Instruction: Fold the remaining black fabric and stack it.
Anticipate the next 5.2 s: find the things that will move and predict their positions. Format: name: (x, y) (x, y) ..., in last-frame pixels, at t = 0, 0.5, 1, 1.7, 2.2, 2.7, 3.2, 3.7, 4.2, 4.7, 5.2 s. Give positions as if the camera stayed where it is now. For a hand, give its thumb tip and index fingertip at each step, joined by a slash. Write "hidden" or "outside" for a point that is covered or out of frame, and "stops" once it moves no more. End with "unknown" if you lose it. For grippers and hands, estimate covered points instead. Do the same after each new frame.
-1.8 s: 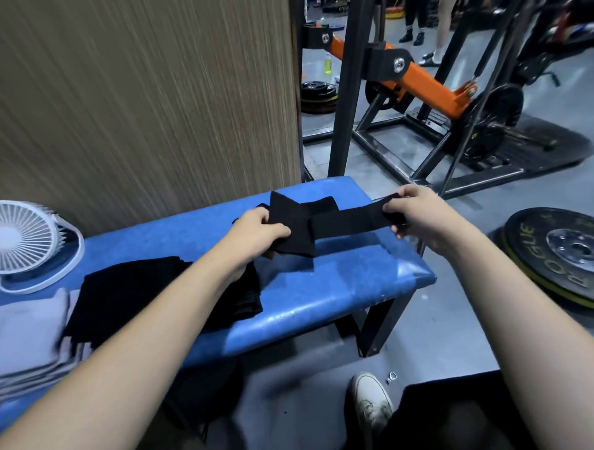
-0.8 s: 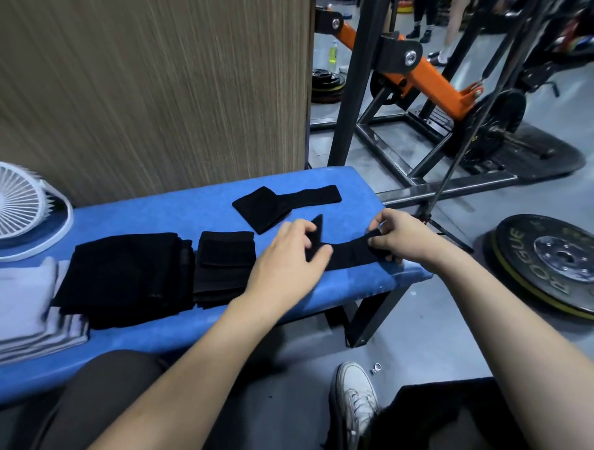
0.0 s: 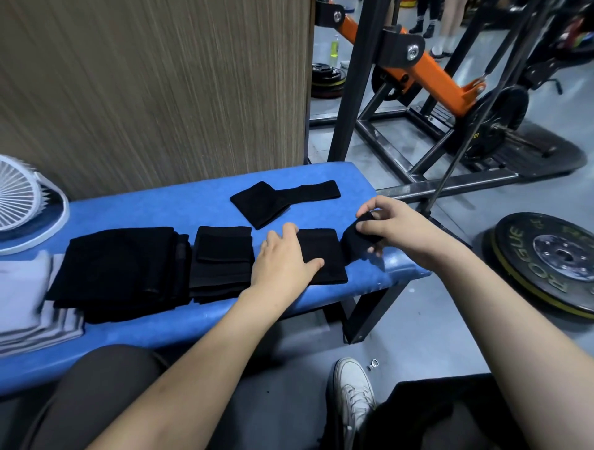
black fabric wrap with strap: (325, 254) (320, 259) (278, 223) (209, 248) (225, 241) stops
black fabric wrap with strap: (276, 199) (276, 199) (276, 199) (276, 199) (272, 201) (286, 199) (293, 207) (326, 227) (323, 211) (331, 229) (335, 227)
left hand: (321, 255)/(296, 229) (309, 239)/(301, 224) (268, 212)/(268, 194) (207, 242)/(205, 227) (235, 195)/(234, 191) (296, 211)/(279, 191) (256, 216)/(267, 199) (324, 215)/(299, 206) (301, 198)/(300, 203) (313, 230)/(320, 219) (332, 236)/(315, 214)
right hand: (357, 227)/(361, 219) (326, 240)/(325, 234) (299, 220)/(301, 204) (225, 245)/(232, 232) (302, 190)/(303, 195) (314, 203)/(313, 179) (329, 215)/(341, 210) (379, 238)/(382, 234) (377, 220)/(382, 220) (371, 227)/(379, 216) (344, 242)/(343, 215)

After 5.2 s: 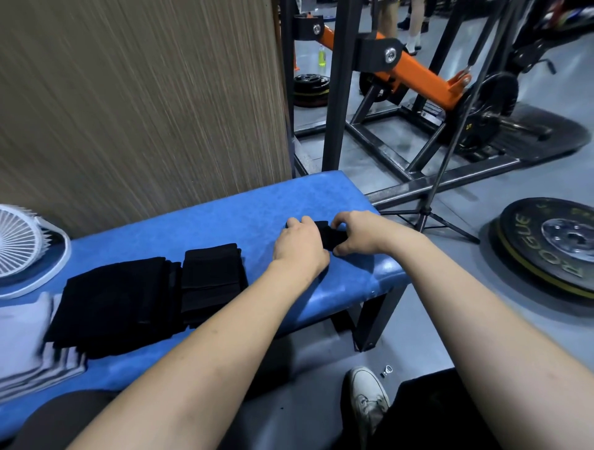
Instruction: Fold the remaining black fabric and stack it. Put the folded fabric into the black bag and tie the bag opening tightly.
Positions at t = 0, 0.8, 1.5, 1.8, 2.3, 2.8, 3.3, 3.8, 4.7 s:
black fabric wrap with strap: (328, 237) (318, 224) (267, 218) (214, 250) (200, 264) (204, 261) (208, 261) (222, 234) outside
stack of folded black wraps: (213, 287) (213, 287) (213, 287) (213, 287) (213, 287) (213, 287) (206, 293) (218, 265) outside
left hand: (322, 247)/(303, 227) (318, 238)/(302, 222) (250, 244)/(264, 197) (205, 256)/(208, 234) (188, 270)/(187, 245) (201, 276)/(185, 245) (193, 271)/(201, 254) (223, 246)/(204, 238) outside
right hand: (334, 252)/(332, 225) (329, 240)/(321, 216) (274, 217)/(286, 209) (226, 251)/(237, 234) (215, 266)/(229, 253) (210, 264)/(234, 247) (204, 266)/(225, 256) (228, 254)/(237, 227) outside

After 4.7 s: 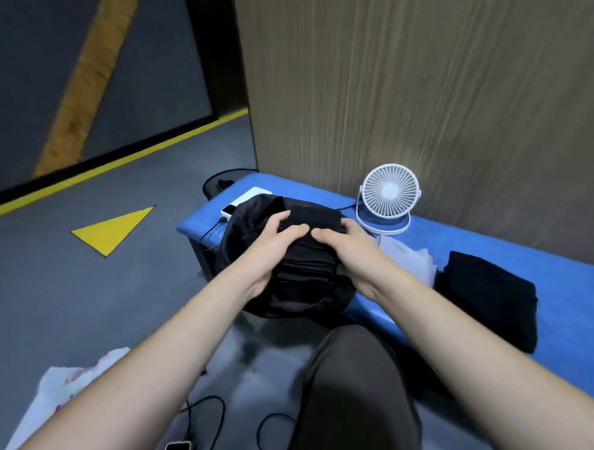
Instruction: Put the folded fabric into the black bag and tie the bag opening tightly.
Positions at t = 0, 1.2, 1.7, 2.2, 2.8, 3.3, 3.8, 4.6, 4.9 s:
black fabric wrap with strap: (311, 223) (289, 223) hidden hidden hidden hidden hidden hidden hidden
stack of folded black wraps: (309, 249) (284, 233) (281, 233) (276, 249) (250, 244) (257, 237) (254, 235) (258, 223) (258, 223)
black drawstring bag: (278, 269) (278, 269) (278, 269) (298, 251) (287, 248) (292, 240) (294, 233) stops
left hand: (310, 226)/(301, 213) (291, 224)/(278, 212) (279, 225)/(278, 204) (303, 245)/(300, 245) (271, 237)/(274, 242) (270, 263)/(276, 244) (267, 257)/(273, 247) (284, 211)/(286, 200) (297, 220)/(303, 217)
right hand: (311, 233)/(317, 224) (298, 219)/(311, 219) (300, 232)/(298, 234) (300, 251)/(310, 241) (304, 255)/(314, 242) (303, 245)/(317, 238) (306, 241)/(320, 241) (292, 269)/(301, 247) (293, 261)/(301, 244)

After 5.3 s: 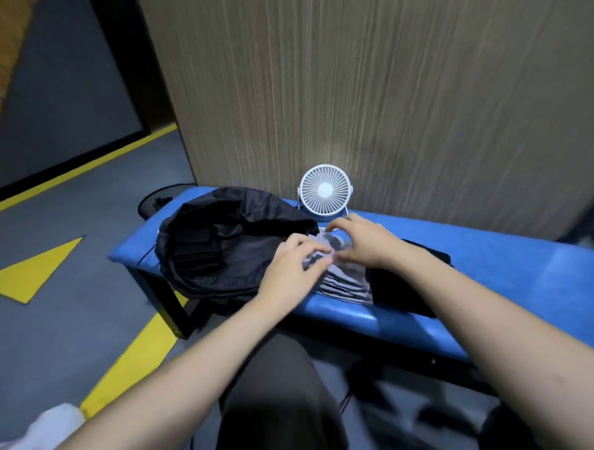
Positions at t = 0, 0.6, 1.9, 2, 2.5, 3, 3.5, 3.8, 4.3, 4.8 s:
stack of folded light gray fabric: (341, 269) (343, 274) (248, 229) (250, 229) (232, 232) (234, 240) (231, 231) (246, 239) (261, 248) (257, 249)
black drawstring bag: (232, 243) (232, 243) (232, 243) (232, 243) (230, 243) (256, 248) (253, 243) (252, 246) (257, 243) (255, 239)
left hand: (331, 259)/(330, 252) (326, 269)/(325, 255) (241, 219)/(221, 207) (240, 223)/(216, 200) (280, 238)/(277, 239) (267, 257)/(261, 260) (280, 254)/(281, 249) (277, 254)/(277, 242) (278, 259)/(281, 242) (272, 206)/(271, 200)
right hand: (332, 257)/(330, 232) (339, 284)/(350, 269) (252, 229)/(267, 209) (253, 230)/(268, 209) (279, 240)/(285, 233) (311, 271)/(305, 250) (283, 281)/(279, 258) (313, 256)/(295, 262) (319, 256)/(317, 258) (307, 273)/(302, 262)

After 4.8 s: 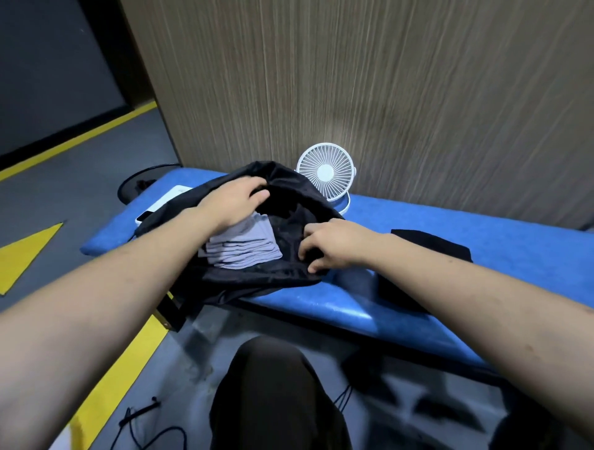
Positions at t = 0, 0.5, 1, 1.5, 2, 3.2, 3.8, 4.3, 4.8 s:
stack of wide folded black fabric: (427, 255) (427, 255) (490, 300) (468, 286) (291, 186) (315, 237) outside outside (549, 290)
black drawstring bag: (246, 234) (248, 250) (248, 250) (248, 250) (248, 250) (278, 262) (532, 298) (562, 304) (511, 271)
left hand: (266, 192)/(264, 184) (386, 247)/(377, 236) (429, 280)/(415, 238) (426, 255)/(371, 225) (282, 163)/(263, 172) (301, 219)/(287, 203) (559, 264)/(529, 229) (531, 229)/(523, 224) (442, 202)/(483, 172)
right hand: (307, 270)/(301, 256) (419, 254)/(416, 224) (431, 274)/(431, 267) (430, 258)/(417, 252) (293, 188)/(282, 188) (366, 279)/(363, 277) outside (576, 272)/outside (506, 259)/(510, 246)

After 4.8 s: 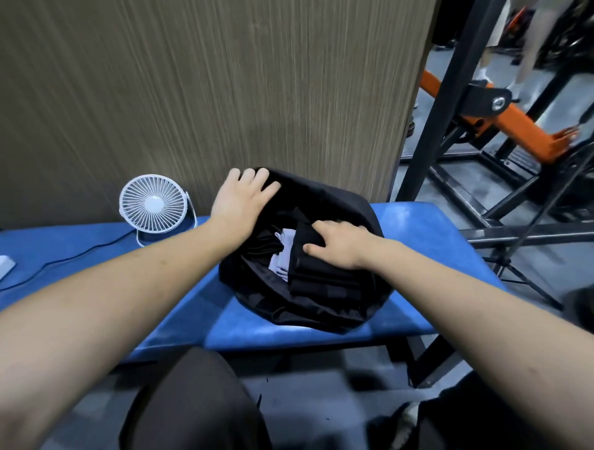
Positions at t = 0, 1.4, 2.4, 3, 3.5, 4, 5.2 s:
stack of wide folded black fabric: (325, 264) (332, 250) hidden hidden hidden hidden hidden
black drawstring bag: (304, 255) (287, 263) (276, 226) (295, 262) (289, 270) (279, 270) (284, 270)
left hand: (252, 209)/(276, 176) (182, 225)/(186, 236) (132, 148)/(119, 142) (174, 249)/(197, 226) (187, 272)/(190, 236) (147, 264)/(164, 253) (203, 274)/(202, 264)
right hand: (303, 246)/(314, 232) (385, 268)/(399, 244) (434, 140)/(465, 121) (409, 225)/(421, 209) (405, 239)/(409, 229) (399, 247)/(398, 229) (370, 276)/(355, 192)

